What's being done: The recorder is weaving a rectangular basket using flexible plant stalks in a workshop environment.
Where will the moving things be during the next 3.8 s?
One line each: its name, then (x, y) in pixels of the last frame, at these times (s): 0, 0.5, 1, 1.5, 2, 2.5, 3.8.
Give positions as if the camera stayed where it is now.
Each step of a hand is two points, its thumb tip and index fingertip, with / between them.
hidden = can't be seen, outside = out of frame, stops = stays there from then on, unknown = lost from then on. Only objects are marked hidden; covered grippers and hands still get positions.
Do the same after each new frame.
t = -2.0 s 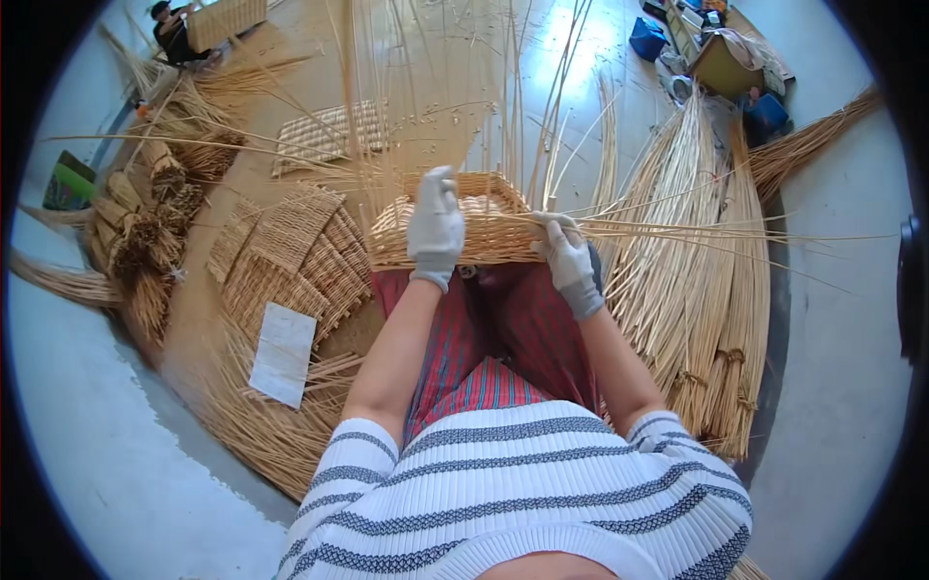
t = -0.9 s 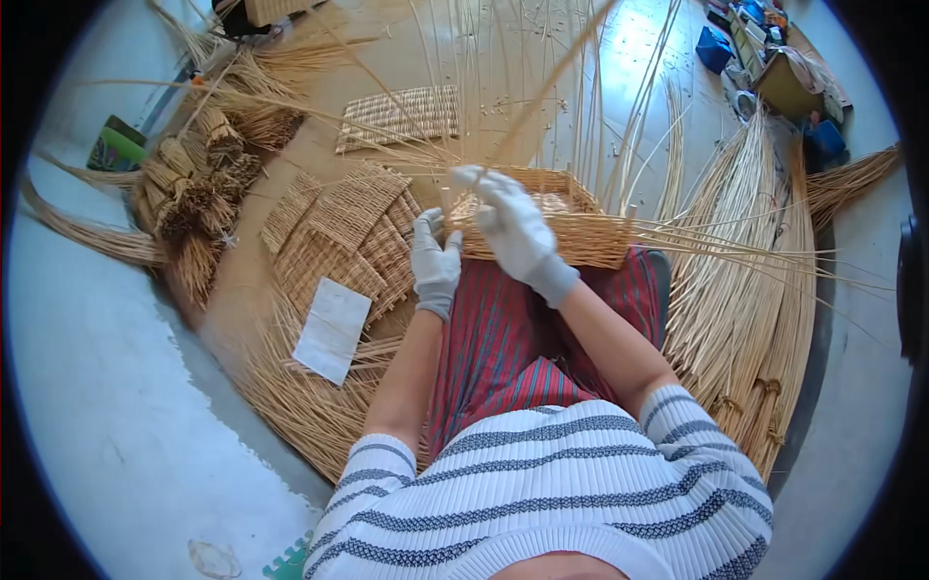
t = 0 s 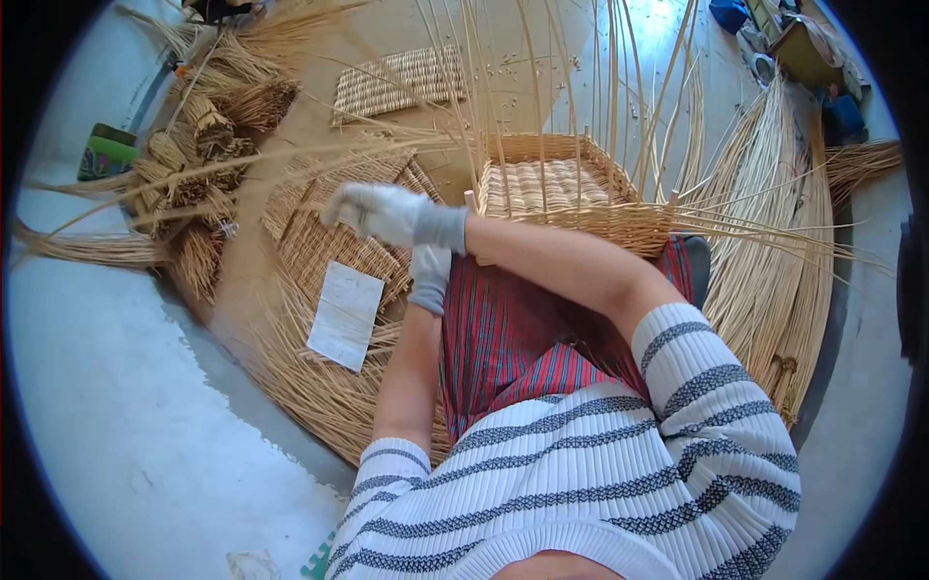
rectangular wicker basket: (560, 191) (557, 197) (555, 203) (561, 196) (557, 196) (555, 197) (583, 164)
left hand: (428, 219)/(434, 206) (467, 200)/(463, 190) (475, 190)/(475, 182) (523, 211)/(522, 201) (558, 214)/(553, 170) (622, 220)/(635, 192) (588, 187)/(592, 121)
right hand: (343, 217)/(330, 221) (404, 151)/(389, 150) (598, 183)/(588, 179) (603, 203)/(604, 197) (634, 201)/(635, 190) (694, 200)/(695, 192) (546, 236)/(544, 228)

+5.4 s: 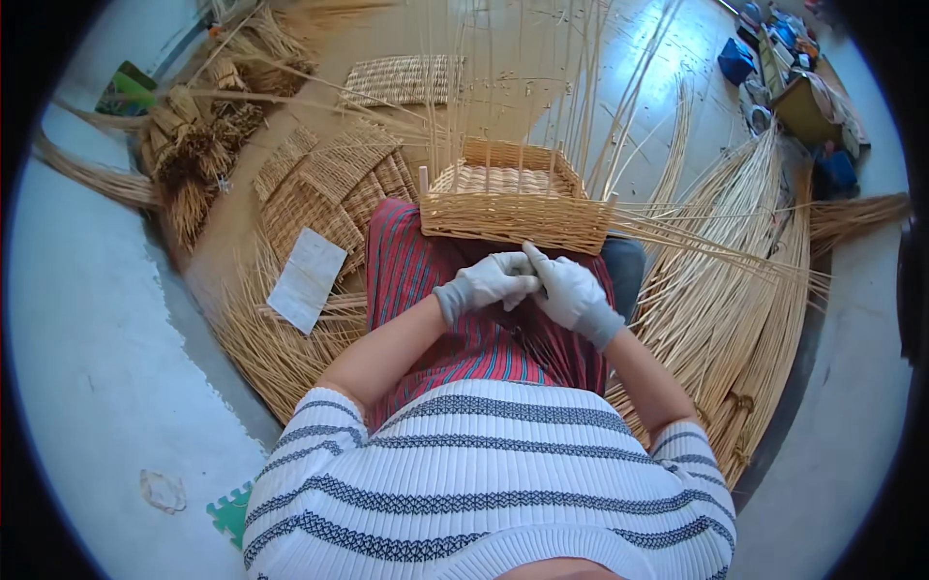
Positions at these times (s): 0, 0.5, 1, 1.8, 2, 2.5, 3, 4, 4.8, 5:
rectangular wicker basket: (511, 196) (511, 196) (511, 196) (493, 196) (504, 160) (501, 150) (503, 166) (537, 194) (539, 174) (527, 174)
blue and white tape measure: (531, 281) (651, 203) (641, 212) (602, 286) (566, 265) (662, 272) (795, 188) (659, 238) (652, 237) (640, 229)
left hand: (538, 279)/(531, 281) (412, 165)/(409, 175) (414, 169)/(412, 174) (604, 233)/(604, 181) (584, 157)/(570, 100) (515, 122)/(458, 7) unknown
right hand: (541, 290)/(535, 242) (637, 202)/(649, 205) (629, 208)/(639, 209) (627, 268)/(609, 266) (558, 267)/(555, 272) (665, 265)/(674, 261) (809, 165)/(799, 152) (687, 230)/(669, 219) (677, 225)/(655, 221) (658, 221)/(648, 215)

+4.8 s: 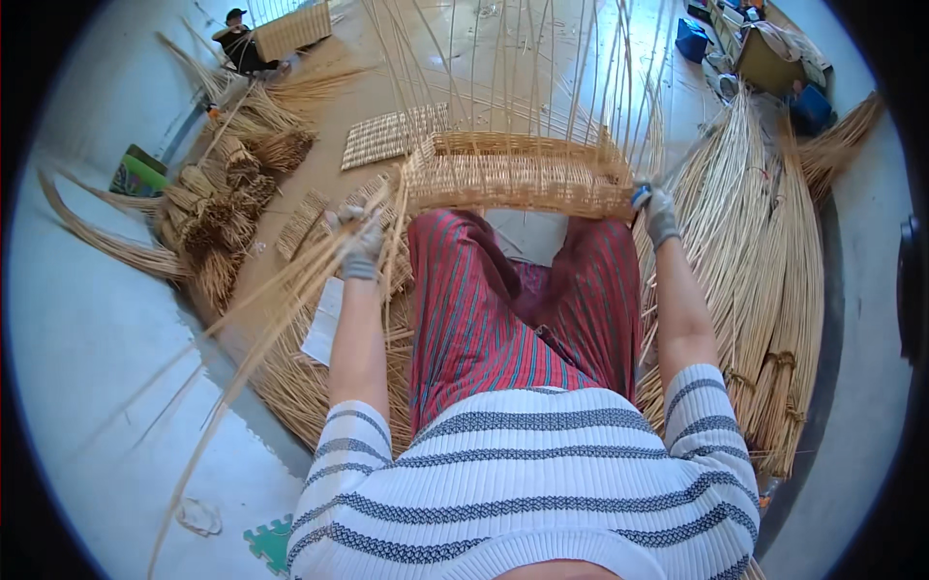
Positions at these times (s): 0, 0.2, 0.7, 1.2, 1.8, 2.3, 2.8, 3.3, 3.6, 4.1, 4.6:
rectangular wicker basket: (520, 174) (511, 182) (528, 188) (520, 190) (513, 187) (470, 166) (514, 182) (519, 192) (520, 195) (526, 195) (516, 195)
blue and white tape measure: (640, 196) (629, 197) (638, 209) (629, 205) (634, 208) (538, 158) (562, 264) (640, 185) (645, 182) (643, 183) (529, 172)
left hand: (329, 212)/(346, 215) (335, 226)/(352, 226) (468, 226)/(466, 217) (488, 199)/(484, 203) (485, 194)/(481, 189) (396, 164)/(384, 157) (436, 175)/(418, 179) (432, 180)/(416, 181) (426, 182)/(420, 180) (429, 183)/(420, 183) (403, 190)/(406, 179)
right hand: (657, 174)/(637, 180) (642, 183)/(631, 180) (650, 184)/(634, 187) (634, 173)/(625, 176) (655, 186)/(635, 190) (534, 124)/(542, 149) (566, 234)/(559, 235) (649, 152)/(638, 173) (656, 157)/(644, 175) (652, 160)/(641, 174) (514, 173)/(530, 180)

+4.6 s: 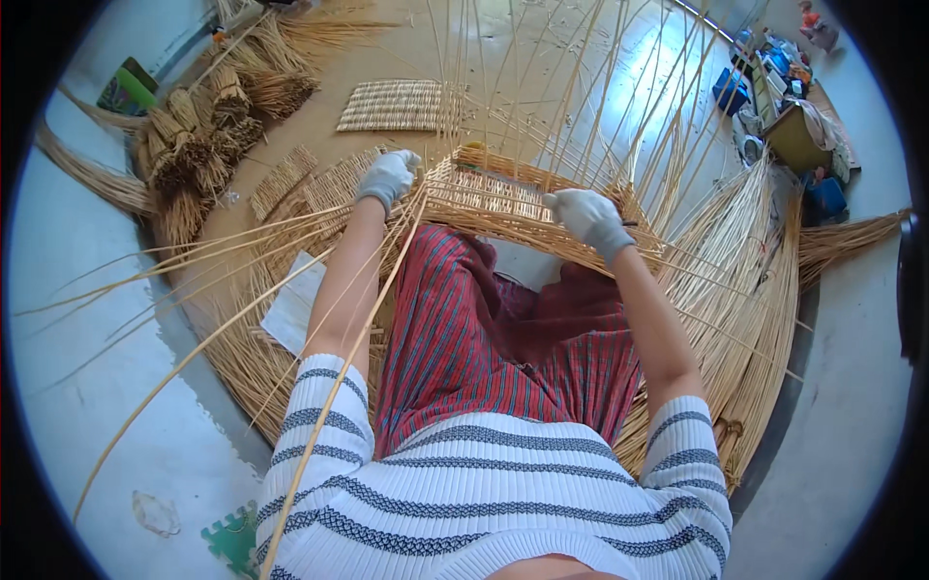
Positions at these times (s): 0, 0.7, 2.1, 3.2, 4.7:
rectangular wicker basket: (523, 206) (523, 206) (523, 206) (551, 217) (544, 217)
blue and white tape measure: (563, 204) (606, 196) (681, 248) (562, 391) (562, 391)
left hand: (413, 175)/(419, 163) (420, 172)/(422, 165) (405, 161)/(407, 149) (480, 174)/(465, 145) (475, 219)/(477, 204)
right hand: (548, 202)/(560, 212) (593, 193)/(604, 201) (681, 247)/(680, 239) (543, 200)/(543, 193) (530, 258)/(535, 247)

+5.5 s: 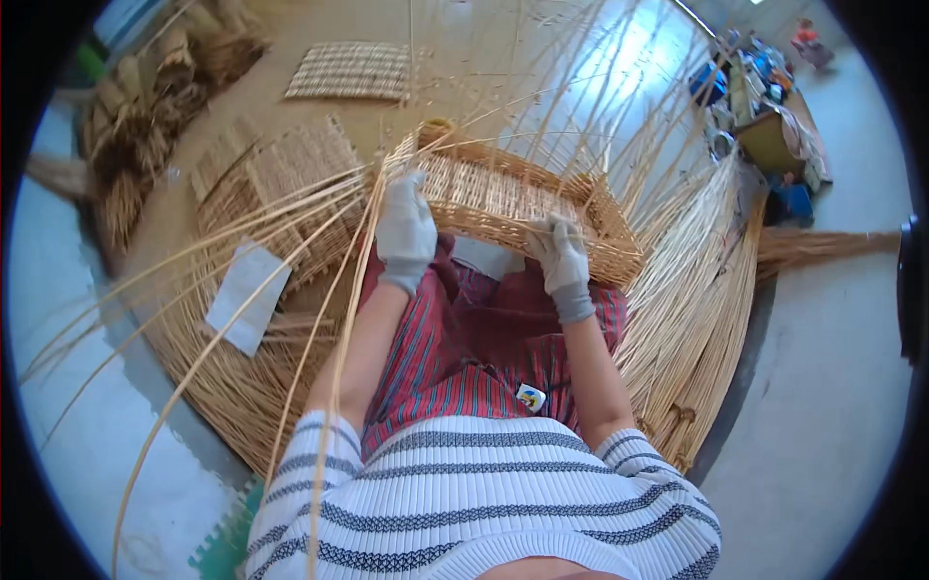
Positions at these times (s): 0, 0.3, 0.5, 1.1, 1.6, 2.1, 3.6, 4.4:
rectangular wicker basket: (508, 203) (512, 202) (505, 200) (505, 202) (514, 204) (527, 217) (533, 214) (510, 207)
left hand: (439, 191)/(434, 171) (496, 194)/(483, 212) (488, 202)/(476, 211) (538, 220)/(525, 197) (516, 304)/(521, 296) (501, 370)/(494, 352) (559, 191)/(560, 167) (567, 257)/(581, 208)
right hand: (566, 225)/(556, 219) (532, 148)/(543, 114) (569, 200)/(584, 182) (595, 249)/(591, 245) (576, 259)/(568, 252) (495, 395)/(502, 385) (647, 260)/(644, 254) (586, 274)/(615, 227)

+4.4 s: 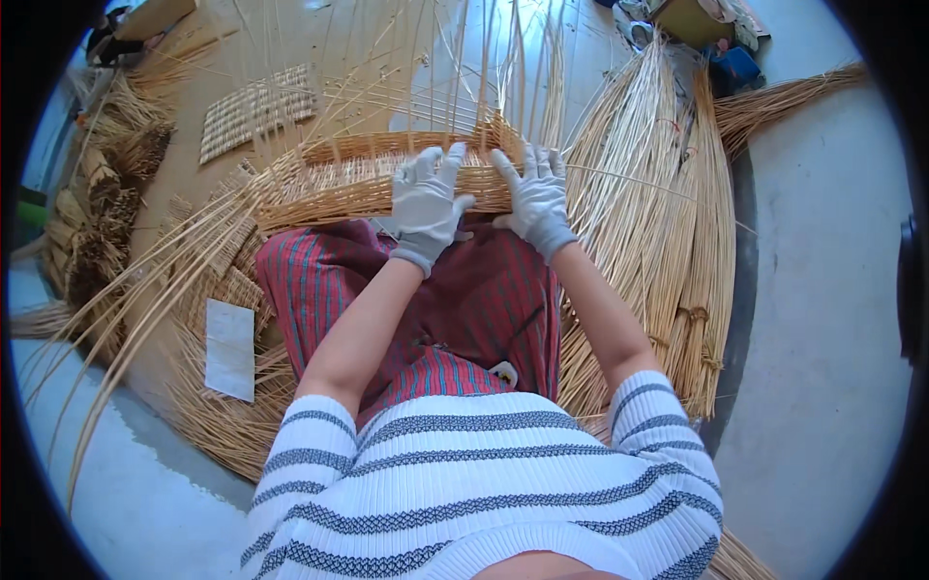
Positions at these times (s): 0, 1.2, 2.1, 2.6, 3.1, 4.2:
left hand: (467, 201)/(458, 147) (260, 250)/(239, 202) (194, 202)/(214, 186) (275, 210)/(265, 205) (297, 199)/(299, 201) (276, 216)/(279, 214)
right hand: (498, 209)/(505, 149) (260, 395)/(243, 368) (378, 138)/(367, 172) (372, 161)/(369, 157) (357, 159)/(351, 153) (402, 126)/(402, 113)

